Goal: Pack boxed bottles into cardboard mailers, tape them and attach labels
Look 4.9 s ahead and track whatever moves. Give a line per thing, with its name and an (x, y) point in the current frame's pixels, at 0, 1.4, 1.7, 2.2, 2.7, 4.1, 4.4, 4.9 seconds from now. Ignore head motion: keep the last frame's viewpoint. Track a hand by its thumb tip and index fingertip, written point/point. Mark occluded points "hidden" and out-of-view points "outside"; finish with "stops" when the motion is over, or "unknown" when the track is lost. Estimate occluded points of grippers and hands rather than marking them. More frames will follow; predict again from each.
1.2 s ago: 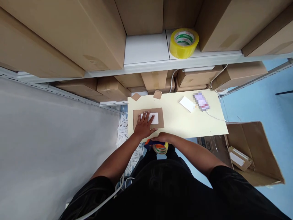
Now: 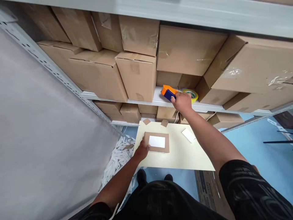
small brown cardboard mailer: (157, 142) (163, 143) (164, 146) stops
left hand: (149, 145)/(143, 137) (159, 159)/(157, 157) (152, 157)/(154, 152) (152, 148)/(151, 141) (147, 148)/(147, 141) (194, 139)/(191, 138) (196, 139)/(194, 136) (193, 136)/(192, 137)

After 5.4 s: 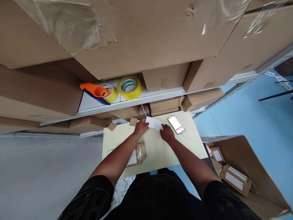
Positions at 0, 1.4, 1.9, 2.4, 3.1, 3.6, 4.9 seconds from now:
white adhesive label: (154, 124) (124, 148) (99, 177) (99, 183) (98, 189) (111, 178) (109, 173)
left hand: (148, 123)/(148, 123) (94, 179)/(98, 172) outside/(53, 211) outside (40, 215)/(54, 206) (46, 212)/(59, 207) (73, 207)/(76, 205)
right hand: (161, 130)/(162, 125) (113, 161)/(121, 155) (69, 205)/(86, 190) (77, 207)/(92, 191) outside/(89, 201) (69, 210)/(89, 186) (96, 188)/(111, 172)

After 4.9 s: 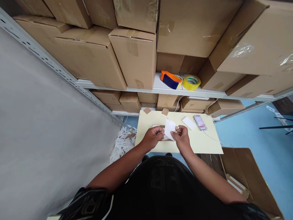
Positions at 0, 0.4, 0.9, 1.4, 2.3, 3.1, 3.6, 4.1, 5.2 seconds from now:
small brown cardboard mailer: (165, 133) (165, 133) (165, 133) (165, 133) (165, 133) (165, 133) (165, 133) (164, 133) (190, 131)
white adhesive label: (170, 130) (163, 137) (151, 136) (161, 128) (166, 133) (169, 131) (165, 133) (164, 133) (191, 132)
left hand: (163, 135)/(163, 135) (159, 138)/(159, 139) (119, 149)/(119, 151) (108, 152)/(107, 153) (160, 130)/(157, 133) (163, 132)/(161, 131) (158, 130)/(158, 130) (158, 133)/(161, 129) (184, 132)/(181, 126)
right hand: (172, 131)/(177, 127) (166, 134)/(164, 137) (162, 132)/(160, 134) (170, 130)/(169, 131) (173, 136)/(173, 136) (178, 132)/(179, 132) (172, 135)/(170, 134) (171, 134)/(170, 129) (210, 140)/(202, 137)

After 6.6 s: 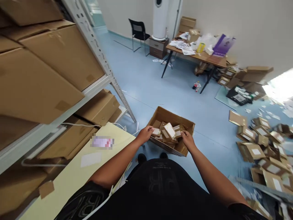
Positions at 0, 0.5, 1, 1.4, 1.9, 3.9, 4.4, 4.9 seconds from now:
left hand: (154, 129)/(154, 129) (120, 174)/(123, 171) outside (89, 218)/(96, 212) outside/(96, 215) outside outside unknown
right hand: (181, 132)/(180, 132) (149, 140)/(148, 140) (119, 151)/(118, 148) (105, 145)/(103, 143) (108, 146)/(107, 145) unknown

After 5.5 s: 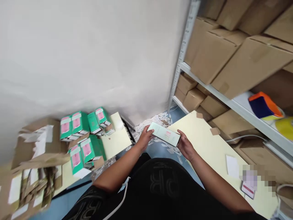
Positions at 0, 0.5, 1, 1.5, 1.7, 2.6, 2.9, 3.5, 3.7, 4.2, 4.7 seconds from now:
pale green bottle box: (164, 134) (196, 130) (206, 136) (213, 140) (211, 140) (210, 145) (210, 145) (208, 142) (208, 142) (207, 143) (205, 143)
left hand: (153, 130)/(153, 127) (182, 128)/(182, 128) (199, 139)/(204, 134) (202, 141)/(205, 141) (203, 138)/(207, 135) (203, 146)/(206, 144) (206, 149)/(207, 146) (211, 133)/(211, 134) (207, 142)/(209, 138) (204, 137)/(209, 137) (204, 140)/(207, 139)
right hand: (180, 135)/(177, 131) (199, 136)/(212, 134) (199, 143)/(208, 132) (210, 147)/(214, 141) (203, 146)/(214, 138) (200, 148)/(208, 140) (201, 148)/(207, 141) (201, 146)/(207, 142) (203, 145)/(209, 141) (209, 143)/(213, 142) (211, 147)/(215, 142)

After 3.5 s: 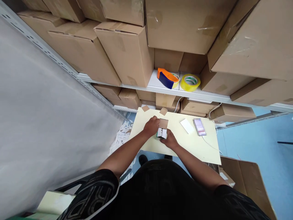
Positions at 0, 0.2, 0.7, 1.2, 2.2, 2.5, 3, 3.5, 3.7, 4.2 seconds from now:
mint green bottle: hidden hidden hidden (161, 134) (154, 126) (163, 133) (169, 128) (165, 131) (159, 133) (147, 136)
left hand: (158, 124)/(160, 124) (161, 134)/(161, 128) (156, 133)/(160, 129) (158, 135)/(160, 132) (145, 125)/(144, 116) (149, 126)/(149, 114) (168, 130)/(165, 121) (167, 130)/(163, 122) (160, 131)/(156, 125) (150, 135)/(147, 126)
right hand: (161, 140)/(163, 131) (161, 139)/(163, 130) (164, 133)/(166, 128) (166, 134)/(167, 127) (166, 140)/(170, 125) (178, 131)/(167, 133) (181, 137)/(171, 133) (177, 142)/(169, 134) (164, 148)/(169, 135) (148, 151)/(157, 139)

